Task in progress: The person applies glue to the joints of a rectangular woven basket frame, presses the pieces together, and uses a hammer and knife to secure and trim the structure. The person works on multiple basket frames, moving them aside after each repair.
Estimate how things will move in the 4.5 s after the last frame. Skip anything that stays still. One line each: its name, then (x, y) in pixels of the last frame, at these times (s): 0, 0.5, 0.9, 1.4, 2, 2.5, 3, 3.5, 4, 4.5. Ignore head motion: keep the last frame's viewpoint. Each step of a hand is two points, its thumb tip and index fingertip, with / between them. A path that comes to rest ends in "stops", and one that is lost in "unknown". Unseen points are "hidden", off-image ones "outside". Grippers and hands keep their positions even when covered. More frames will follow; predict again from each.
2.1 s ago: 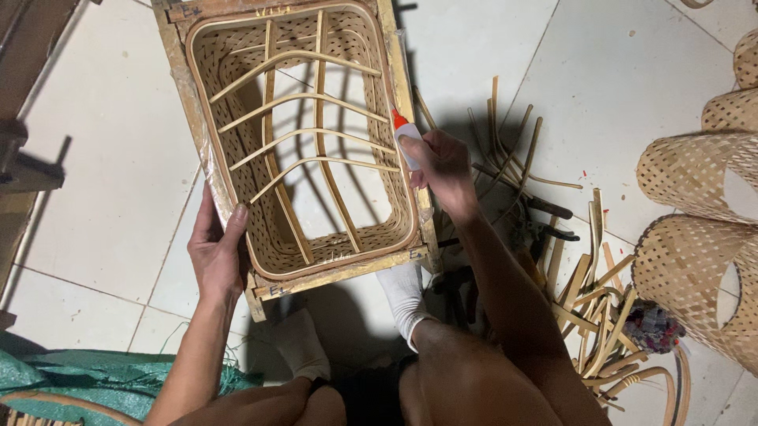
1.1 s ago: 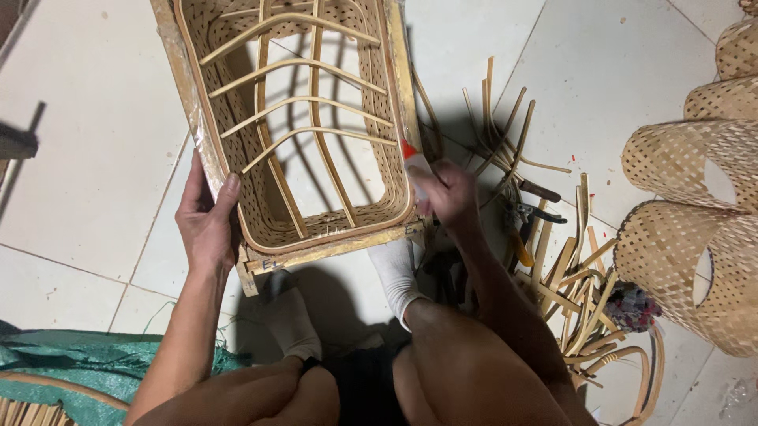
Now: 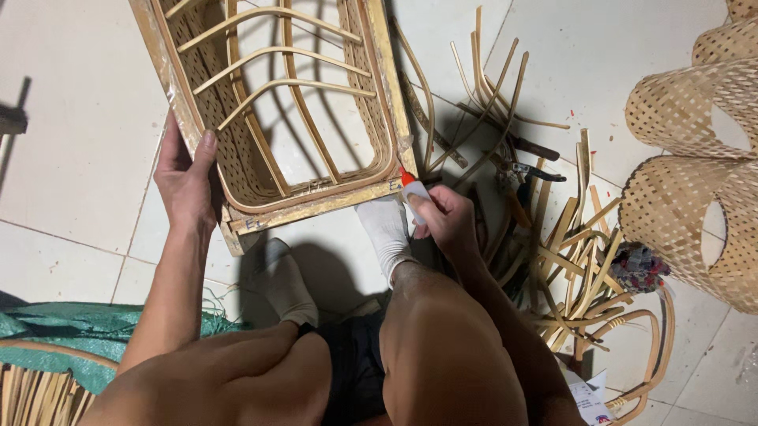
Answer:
wooden mold holding a rectangular woven basket: (275, 71) (293, 81) (288, 84) (292, 80) (285, 73) (283, 73) (287, 72) (288, 71) (285, 70) (297, 65)
small glue bottle with red nozzle: (416, 196) (427, 185) (416, 180) (406, 183) (381, 185) (362, 191) (350, 197) (341, 199) (314, 208) (284, 138)
left hand: (212, 139)/(179, 108) (260, 226)/(226, 187) (258, 226)/(224, 188) (260, 223)/(225, 186) (258, 222)/(219, 185) (260, 223)/(219, 185) (262, 225)/(221, 187) (262, 226)/(221, 188) (263, 225)/(221, 188) (251, 219)/(230, 187)
right hand: (415, 198)/(416, 208) (431, 199)/(435, 170) (427, 192)/(418, 166) (414, 196)/(408, 170) (393, 199)/(382, 175) (380, 206)/(366, 182) (368, 213)/(351, 187) (364, 214)/(344, 192) (333, 222)/(315, 196) (285, 134)/(275, 124)

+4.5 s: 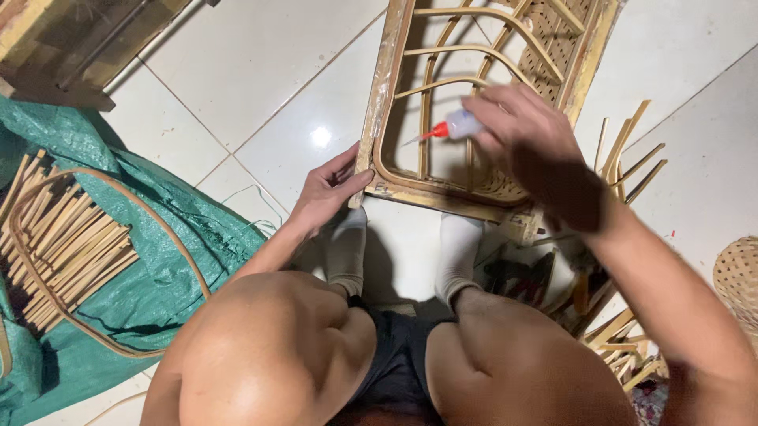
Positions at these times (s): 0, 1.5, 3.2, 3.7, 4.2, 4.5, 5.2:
small glue bottle with red nozzle: (459, 124) (419, 38) outside outside outside outside outside
right hand: (464, 121)/(461, 109) (442, 21)/(420, 13) outside outside outside outside outside

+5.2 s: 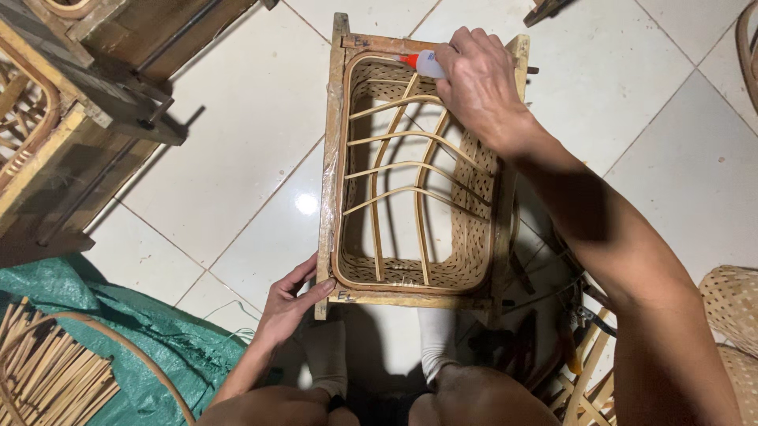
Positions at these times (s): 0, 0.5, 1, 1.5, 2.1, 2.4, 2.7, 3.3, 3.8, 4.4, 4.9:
wooden mold holding a rectangular woven basket: (420, 172) (418, 175) (415, 173) (411, 175) (402, 169) (401, 167) (403, 168) (404, 164) (403, 170) (401, 184) (404, 185)
small glue bottle with red nozzle: (430, 64) (460, 67) (495, 68) (547, 95) (516, 149) (513, 167) (505, 181) (497, 221) (489, 274) (489, 308) (483, 305)
left hand: (329, 287)/(322, 254) (329, 287)/(321, 255) (328, 286)/(320, 255) (328, 284)/(320, 254) (321, 276)/(316, 249) (321, 277)/(316, 250) (322, 277)/(318, 249) (323, 275)/(320, 247) (322, 280)/(318, 252) (345, 294)/(314, 249) (347, 296)/(318, 249)
right hand: (453, 75)/(444, 52) (480, 79)/(473, 54) (514, 78)/(510, 49) (537, 109)/(543, 96) (523, 148)/(507, 163) (518, 166)/(504, 178) (509, 178)/(500, 192) (499, 221)/(495, 237) (492, 275)/(488, 288) (487, 322)/(498, 297) (489, 320)/(493, 297)

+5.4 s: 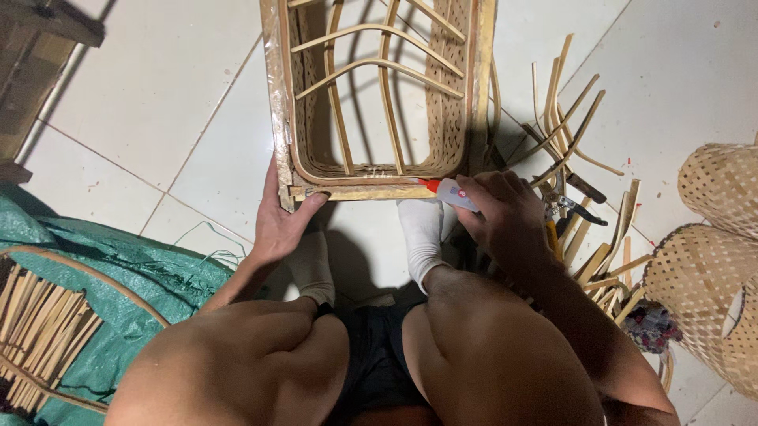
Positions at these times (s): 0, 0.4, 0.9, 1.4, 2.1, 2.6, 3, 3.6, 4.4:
wooden mold holding a rectangular woven basket: (379, 57) (382, 56) (386, 58) (388, 56) (381, 63) (380, 60) (386, 62) (398, 57) (401, 53)
small glue bottle with red nozzle: (452, 193) (441, 189) (420, 192) (406, 193) (490, 199) (479, 194) (486, 209) (324, 108) (317, 15)
left hand: (322, 196)/(283, 146) (323, 195)/(282, 144) (326, 196)/(281, 145) (328, 197)/(283, 146) (301, 178)/(289, 146) (296, 180)/(286, 147) (296, 179)/(290, 149) (296, 177)/(288, 146) (295, 170)/(292, 142)
right hand: (458, 205)/(461, 180) (450, 205)/(447, 181) (433, 203)/(428, 180) (419, 206)/(413, 180) (493, 206)/(482, 200) (481, 195)/(470, 199) (477, 219)/(474, 212) (348, 99)/(316, 90) (337, 2)/outside

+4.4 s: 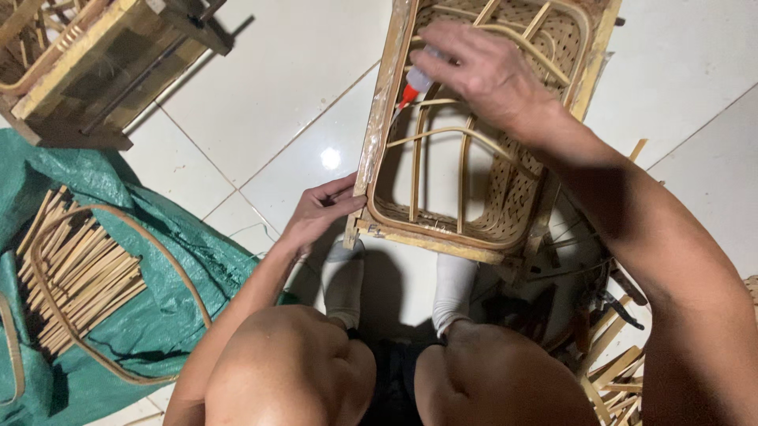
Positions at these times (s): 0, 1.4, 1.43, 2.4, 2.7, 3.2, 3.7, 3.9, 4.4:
wooden mold holding a rectangular woven basket: (480, 118) (467, 125) (468, 124) (474, 118) (477, 117) (477, 117) (475, 119) (472, 122) (463, 128)
small glue bottle with red nozzle: (419, 77) outside outside outside outside outside outside (572, 3) (683, 91)
left hand: (359, 200)/(360, 174) (373, 121)/(371, 108) (376, 111)/(372, 99) (389, 82)/(381, 71) (392, 80)/(385, 69) (394, 78)/(386, 68) (392, 77)/(387, 67) (391, 78)/(386, 69) (381, 36)/(383, 56)
right hand: (439, 70)/(415, 60) outside outside outside (546, 12)/outside (542, 15)/outside (568, 26)/outside (580, 30)/outside (651, 100)/(665, 102)

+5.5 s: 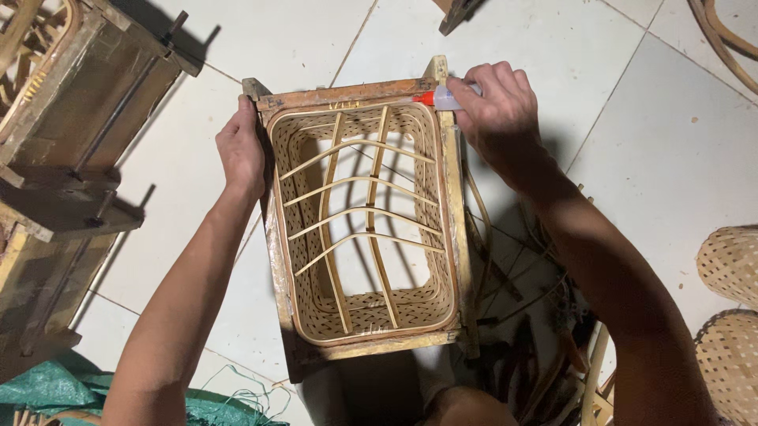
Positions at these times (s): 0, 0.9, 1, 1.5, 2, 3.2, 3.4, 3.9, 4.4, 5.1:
wooden mold holding a rectangular woven basket: (361, 219) (359, 215) (357, 215) (362, 215) (372, 221) (351, 222) (347, 226) (368, 265) (360, 245) (365, 256)
small glue bottle with red nozzle: (448, 98) (469, 174) (463, 187) (539, 140) (542, 149) stops
left hand: (242, 99)/(271, 111) (234, 93)/(267, 112) (233, 91)/(266, 110) (238, 111)/(276, 124) (240, 105)/(287, 111) (299, 345)/(294, 317) (325, 338)/(318, 322) (340, 381)/(296, 352) (399, 352)/(370, 334) (405, 357)/(381, 340)
right hand: (464, 102)/(454, 82) (465, 180)/(458, 176) (463, 188)/(457, 191) (527, 142)/(541, 143) (488, 121)/(458, 128) (482, 301)/(463, 284) (461, 301)/(450, 286) (459, 352)/(453, 336) (569, 372)/(574, 366) (570, 393)/(576, 392)

